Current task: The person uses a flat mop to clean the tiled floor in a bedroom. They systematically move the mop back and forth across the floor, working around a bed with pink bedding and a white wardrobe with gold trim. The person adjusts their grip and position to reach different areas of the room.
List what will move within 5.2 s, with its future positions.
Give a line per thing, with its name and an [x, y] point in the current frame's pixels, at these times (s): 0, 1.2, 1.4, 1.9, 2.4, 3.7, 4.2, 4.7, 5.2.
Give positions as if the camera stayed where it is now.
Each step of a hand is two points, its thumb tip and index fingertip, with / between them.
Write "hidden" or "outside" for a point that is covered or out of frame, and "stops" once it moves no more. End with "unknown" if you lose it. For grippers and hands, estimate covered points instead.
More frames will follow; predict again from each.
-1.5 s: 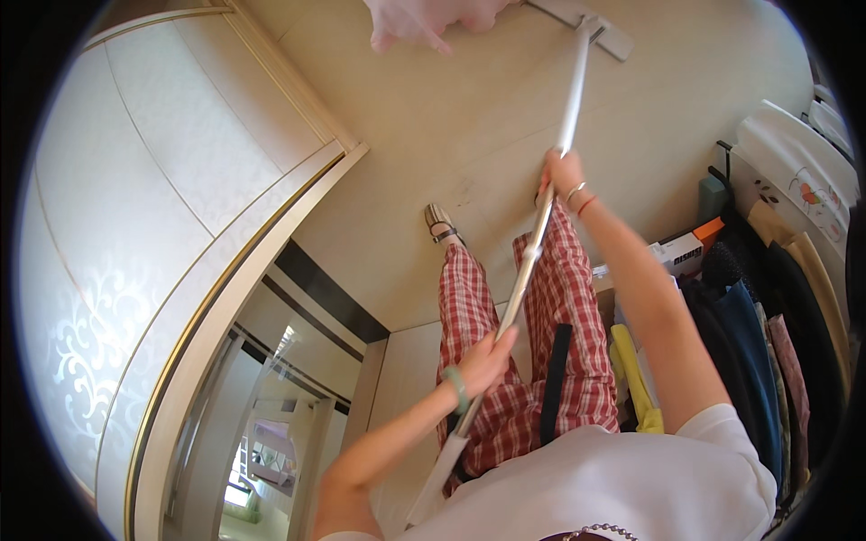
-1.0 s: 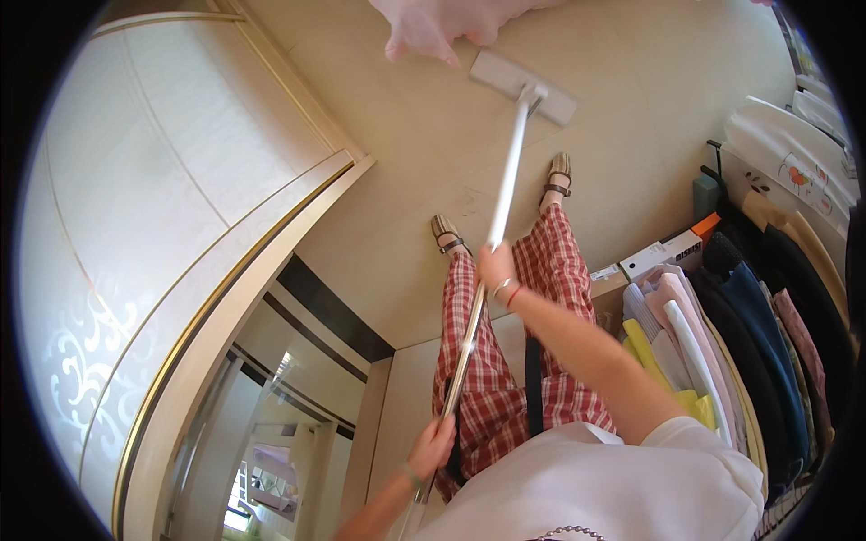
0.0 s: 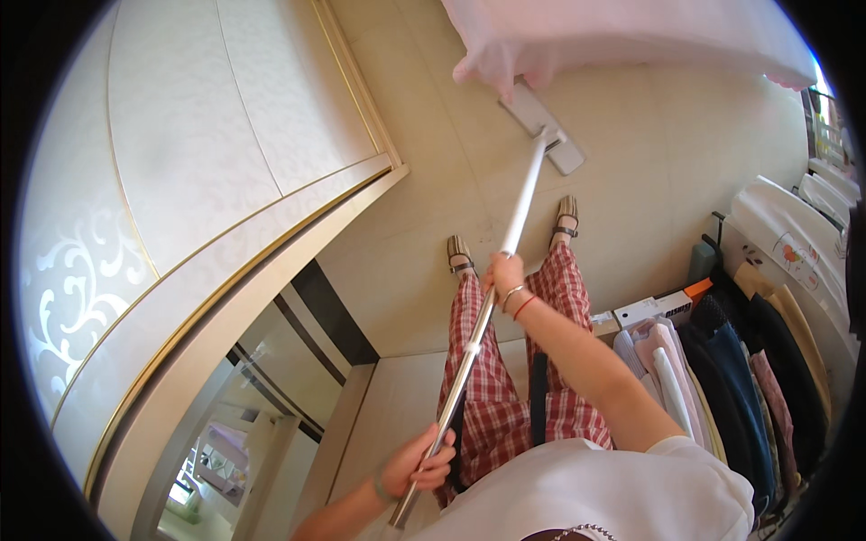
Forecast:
white flat mop with long metal handle: [510, 243] [403, 20] outside outside outside hidden hidden hidden hidden
left hand: [432, 426]/[451, 445] [398, 146]/[430, 154] [351, 75]/[387, 86] [282, 34]/[316, 38] outside unknown
right hand: [496, 253]/[494, 262] [415, 61]/[419, 69] [396, 34]/[396, 42] [350, 23]/[351, 30] outside outside outside outside outside

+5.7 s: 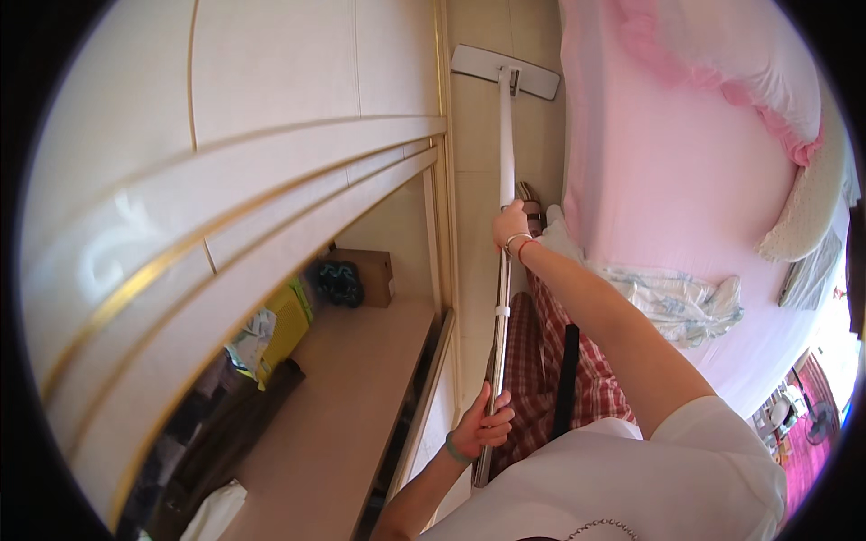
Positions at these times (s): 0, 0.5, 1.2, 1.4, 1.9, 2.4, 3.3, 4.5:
white flat mop with long metal handle: [507, 193] [504, 332] [507, 276] [504, 246] [494, 367] [488, 408] [496, 365] [501, 351]
left hand: [487, 386]/[496, 408] [484, 468]/[491, 482] [489, 426]/[497, 447] [484, 396]/[506, 406] [479, 475]/[489, 481] [469, 505]/[475, 513] [479, 461]/[487, 470] [489, 435]/[495, 444]
right hand: [499, 222]/[510, 213] [499, 337]/[508, 332] [506, 283]/[514, 277] [510, 245]/[516, 241] [494, 363]/[503, 357] [485, 412]/[494, 409] [498, 355]/[506, 348] [506, 331]/[505, 329]

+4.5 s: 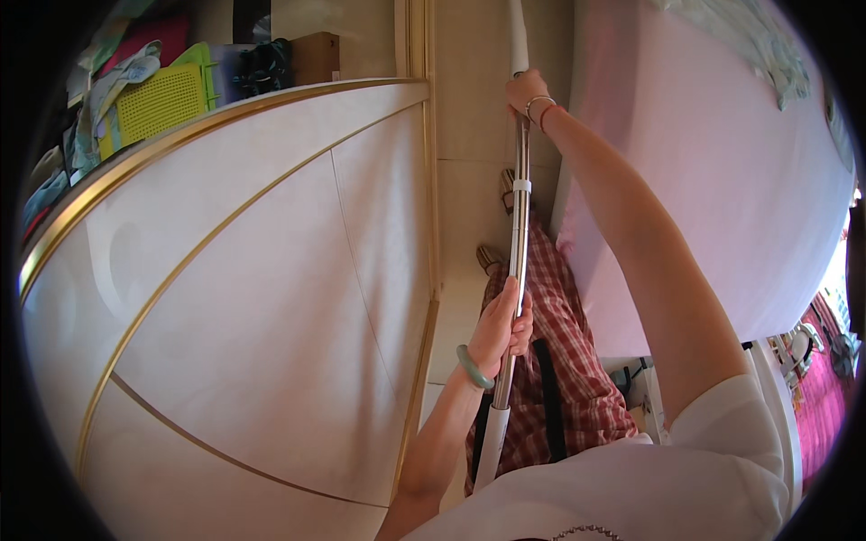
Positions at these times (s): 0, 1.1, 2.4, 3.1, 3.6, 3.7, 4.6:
white flat mop with long metal handle: [521, 64] [523, 212] [499, 310] [484, 170] [486, 329] [484, 327] [495, 218]
left hand: [513, 280]/[528, 310] [510, 362]/[520, 368] [487, 430]/[487, 451] [487, 299]/[494, 315] [488, 440]/[489, 454] [485, 439]/[487, 452] [498, 334]/[502, 350]
right hand: [516, 88]/[514, 90] [508, 228]/[517, 227] [487, 330]/[497, 323] [484, 187]/[493, 182] [480, 347]/[491, 341] [476, 348]/[488, 341] [492, 231]/[502, 227]

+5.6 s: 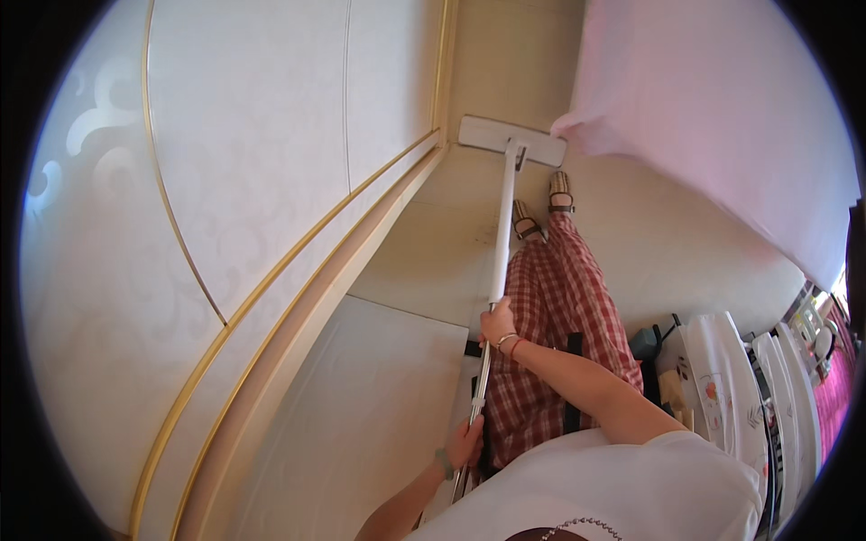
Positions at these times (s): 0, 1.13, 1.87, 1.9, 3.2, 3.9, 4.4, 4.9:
white flat mop with long metal handle: [498, 288] [512, 255] [535, 278] [546, 272] [489, 254] [410, 289] [478, 271] [571, 291]
left hand: [480, 417]/[478, 434] [467, 377]/[461, 396] [470, 378]/[458, 391] [479, 370]/[467, 383] [402, 325]/[387, 336] [332, 367]/[323, 379] [384, 339]/[369, 352] [491, 330]/[475, 330]
right hand: [484, 316]/[497, 309] [488, 267]/[500, 266] [507, 281]/[519, 281] [516, 275]/[528, 276] [465, 255]/[475, 259] [391, 292]/[399, 294] [458, 268]/[468, 269] [542, 275]/[541, 277]

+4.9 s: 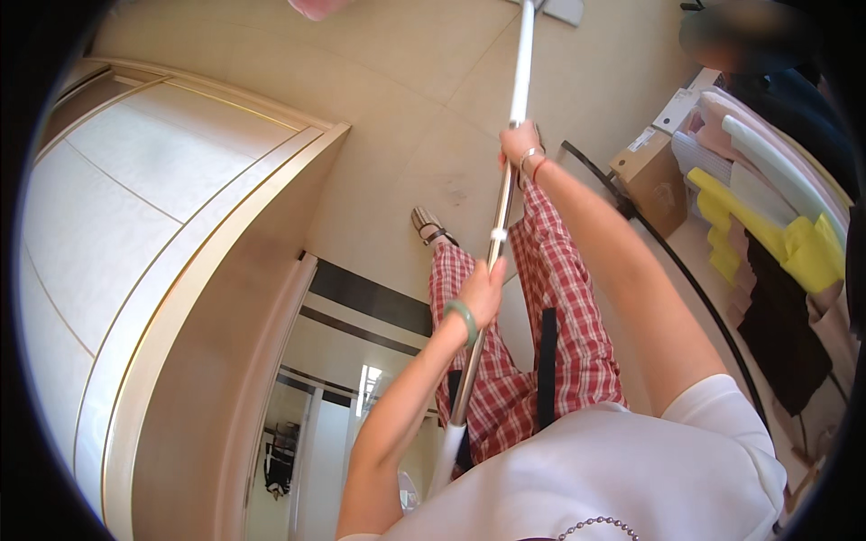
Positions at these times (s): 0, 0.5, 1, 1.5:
white flat mop with long metal handle: [518, 114] [443, 320] [507, 187] [620, 98]
left hand: [501, 262]/[492, 280] [438, 436]/[437, 446] [477, 324]/[472, 338] [594, 202]/[582, 217]
right hand: [497, 140]/[501, 141] [433, 339]/[442, 331] [491, 204]/[500, 200] [598, 111]/[601, 111]

